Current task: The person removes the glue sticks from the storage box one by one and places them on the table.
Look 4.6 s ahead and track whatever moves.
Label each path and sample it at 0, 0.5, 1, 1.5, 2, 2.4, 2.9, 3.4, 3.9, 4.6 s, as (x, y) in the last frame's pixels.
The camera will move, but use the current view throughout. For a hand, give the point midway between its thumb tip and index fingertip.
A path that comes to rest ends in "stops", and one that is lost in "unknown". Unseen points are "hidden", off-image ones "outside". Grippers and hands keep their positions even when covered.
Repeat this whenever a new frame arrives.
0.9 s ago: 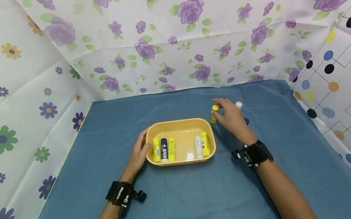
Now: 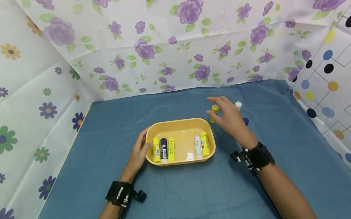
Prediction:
right hand: (205, 107) (195, 114) (188, 123) (186, 135) (186, 138) (184, 136) (186, 135) (187, 134) (190, 141) (193, 136)

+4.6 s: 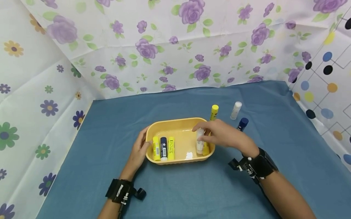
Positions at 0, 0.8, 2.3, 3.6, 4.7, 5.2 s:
white glue stick: (200, 140) (208, 130) (219, 125) (220, 129) stops
right hand: (193, 135) (202, 124) (212, 121) (213, 127) (211, 125) (211, 122)

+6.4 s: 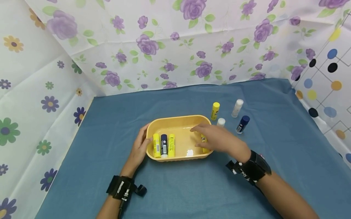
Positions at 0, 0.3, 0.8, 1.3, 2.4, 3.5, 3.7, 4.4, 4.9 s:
yellow glue stick: (205, 141) hidden hidden hidden (194, 147) (187, 130) (187, 130) (185, 135) (185, 145)
right hand: (191, 137) (188, 137) (188, 136) (188, 137) (192, 145) (184, 132) (184, 132) (182, 137) (182, 144)

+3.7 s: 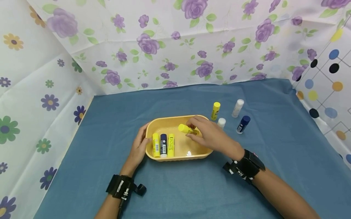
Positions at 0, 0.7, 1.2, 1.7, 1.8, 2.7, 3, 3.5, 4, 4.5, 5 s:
yellow glue stick: (188, 130) (186, 134) (185, 145) (185, 147) (187, 149) (187, 149) (187, 149) (187, 149) (187, 149) (187, 147) (175, 135)
yellow plastic storage box: (180, 138) (180, 138) (180, 138) (180, 138) (180, 138) (177, 138) (173, 135) stops
left hand: (149, 130) (149, 129) (148, 130) (148, 130) (148, 129) (146, 130) (143, 128) (146, 120) (179, 147) (177, 148) (174, 134)
right hand: (185, 132) (183, 137) (182, 144) (185, 137) (188, 133) (200, 130) (198, 123) stops

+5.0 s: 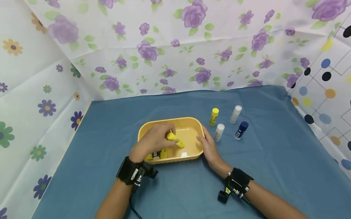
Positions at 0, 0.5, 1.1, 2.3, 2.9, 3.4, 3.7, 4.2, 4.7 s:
yellow glue stick: (175, 140) (170, 139) (159, 132) (131, 122) (124, 125) (126, 126) stops
left hand: (173, 139) (169, 136) (159, 129) (132, 119) (126, 121) (128, 123) (128, 123) (126, 115) (128, 112)

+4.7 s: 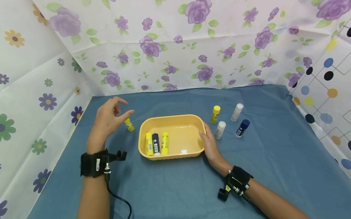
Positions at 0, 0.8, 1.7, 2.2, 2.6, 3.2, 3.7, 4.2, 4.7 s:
yellow glue stick: (165, 144) (165, 144) (170, 146) (176, 145) (175, 143) (174, 134) (168, 134) (167, 135) (163, 131)
left hand: (130, 108) (159, 122) (170, 144) (175, 146) (175, 145) (176, 135) (168, 132) (167, 134) (163, 131)

